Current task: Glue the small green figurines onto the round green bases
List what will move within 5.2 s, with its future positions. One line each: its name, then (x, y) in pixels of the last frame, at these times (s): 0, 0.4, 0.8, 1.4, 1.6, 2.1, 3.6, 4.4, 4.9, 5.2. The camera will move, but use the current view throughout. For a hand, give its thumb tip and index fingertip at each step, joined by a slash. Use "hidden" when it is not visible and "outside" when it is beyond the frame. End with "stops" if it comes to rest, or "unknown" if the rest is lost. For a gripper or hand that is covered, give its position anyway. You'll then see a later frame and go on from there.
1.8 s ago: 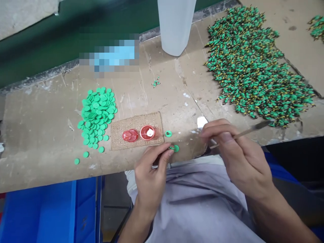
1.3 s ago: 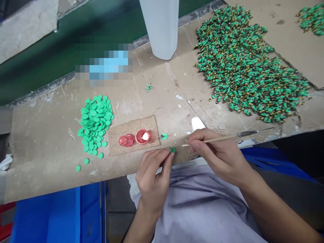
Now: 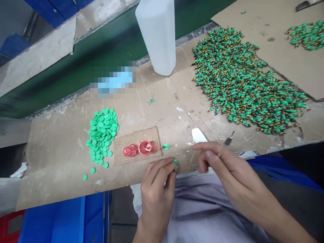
small green figurine on round green base: (176, 165) (174, 176) (170, 186) (174, 169) (153, 171) (137, 185) (148, 192) (146, 195) (147, 198) (154, 196)
wooden glue stick with metal tip: (223, 150) (197, 182) (191, 184) (204, 169) (191, 187) (168, 210) (184, 207) (177, 216) (182, 215) (193, 210)
left hand: (171, 169)/(178, 168) (169, 180)/(176, 180) (168, 191)/(173, 189) unknown
right hand: (207, 154)/(192, 155) (180, 182)/(174, 185) (173, 187)/(165, 191) (174, 171)/(168, 177) (158, 172)/(145, 176) (146, 186)/(126, 191) (153, 188)/(143, 197) (153, 185)/(144, 196) (152, 189)/(143, 202) (156, 187)/(152, 201)

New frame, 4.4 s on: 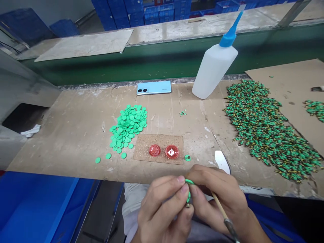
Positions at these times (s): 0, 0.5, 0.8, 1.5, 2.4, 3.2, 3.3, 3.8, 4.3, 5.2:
small green figurine on round green base: (189, 190) (191, 192) (194, 194) (194, 238) outside outside outside outside outside outside
wooden glue stick with metal tip: (224, 216) (233, 215) (241, 214) outside outside outside outside outside outside hidden
left hand: (185, 203)/(189, 193) (191, 208)/(192, 196) (191, 215)/(195, 199) (193, 227)/(189, 226) (186, 242)/outside outside outside (189, 242)/(188, 242) (190, 240)/(187, 238) outside
right hand: (191, 184)/(185, 191) (191, 187)/(186, 195) (193, 188)/(191, 198) (193, 229)/(188, 237) outside outside outside (191, 240)/outside (192, 242)/outside unknown

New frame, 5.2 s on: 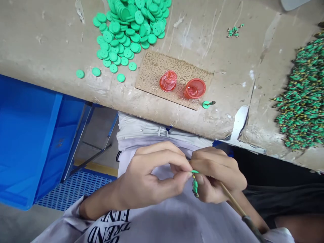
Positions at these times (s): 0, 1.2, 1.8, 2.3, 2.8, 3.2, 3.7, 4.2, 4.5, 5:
small green figurine on round green base: (195, 181) (196, 179) (193, 171) (191, 167) (193, 167) (195, 171) (196, 173) (198, 172) (197, 172) (195, 171)
wooden glue stick with metal tip: hidden (247, 207) (239, 194) (226, 187) (240, 185) (235, 193) (235, 194) (237, 196) (237, 199) (236, 201)
left hand: (189, 172)/(192, 176) (189, 170)/(194, 173) (196, 165)/(189, 164) (196, 161)/(186, 159) (198, 162)/(187, 161) (198, 166)/(191, 164) (203, 167)/(195, 165) (204, 168)/(197, 164) (202, 167)/(195, 164) (199, 168)/(194, 165)

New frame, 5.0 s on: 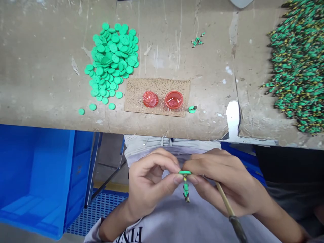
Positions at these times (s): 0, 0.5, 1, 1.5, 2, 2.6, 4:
small green figurine on round green base: (185, 183) (185, 182) (184, 181) (187, 184) (188, 184) (187, 182) (186, 190)
wooden glue stick with metal tip: (230, 211) (230, 208) (228, 207) (222, 207) (218, 205) (215, 206) (220, 219)
left hand: (187, 179)/(182, 177) (187, 178)/(182, 177) (187, 176)/(181, 174) (190, 180)/(185, 178) (190, 179)/(185, 177) (189, 176)/(184, 175) (189, 186)/(186, 183)
right hand: (192, 177)/(183, 182) (191, 176)/(183, 182) (190, 176)/(184, 182) (188, 176)/(189, 185) (185, 176)/(191, 188) (188, 177)/(190, 186) (189, 181)/(192, 194)

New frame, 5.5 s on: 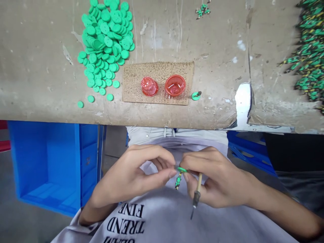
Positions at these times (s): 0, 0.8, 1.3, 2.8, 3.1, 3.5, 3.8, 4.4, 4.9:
small green figurine on round green base: (180, 176) (185, 174) (188, 176) (190, 173) (191, 174) (195, 178) (194, 176) (187, 177) (189, 178)
wooden glue stick with metal tip: (198, 190) (218, 197) (226, 194) (221, 195) (226, 190) (239, 186) (232, 184) (212, 190) (212, 191)
left hand: (177, 174)/(176, 173) (192, 200)/(195, 186) (190, 199)/(189, 184) unknown
right hand: (187, 177)/(196, 186) (186, 171)/(188, 179) (187, 175)/(186, 183) (189, 170)/(188, 179) (190, 172)/(190, 182) (194, 173)/(192, 182) (192, 170)/(181, 175) (188, 172)/(175, 172) (190, 178)/(172, 172)

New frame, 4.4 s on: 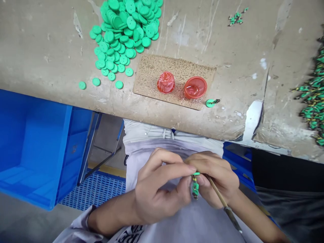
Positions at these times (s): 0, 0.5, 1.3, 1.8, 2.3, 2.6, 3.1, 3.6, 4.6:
small green figurine on round green base: (195, 184) (198, 186) (194, 182) (192, 178) (192, 159) (197, 162) (195, 162) (195, 162) (193, 162)
wooden glue stick with metal tip: (224, 203) (224, 204) (224, 202) (230, 197) (228, 161) (260, 202) (253, 214) (247, 211) hidden
left hand: (188, 175)/(195, 172) (192, 178)/(194, 176) (192, 175)/(191, 174) (195, 171)/(192, 174) (199, 174)/(189, 154) (209, 179)/(192, 167) (200, 173)/(194, 169) (194, 167)/(194, 170) (193, 166)/(190, 170)
right hand: (198, 180)/(182, 177) (200, 186)/(178, 177) (196, 175)/(187, 178) (191, 172)/(191, 181) (197, 162)/(200, 179) (196, 171)/(201, 172) (196, 171)/(197, 174) (198, 173)/(197, 174) unknown

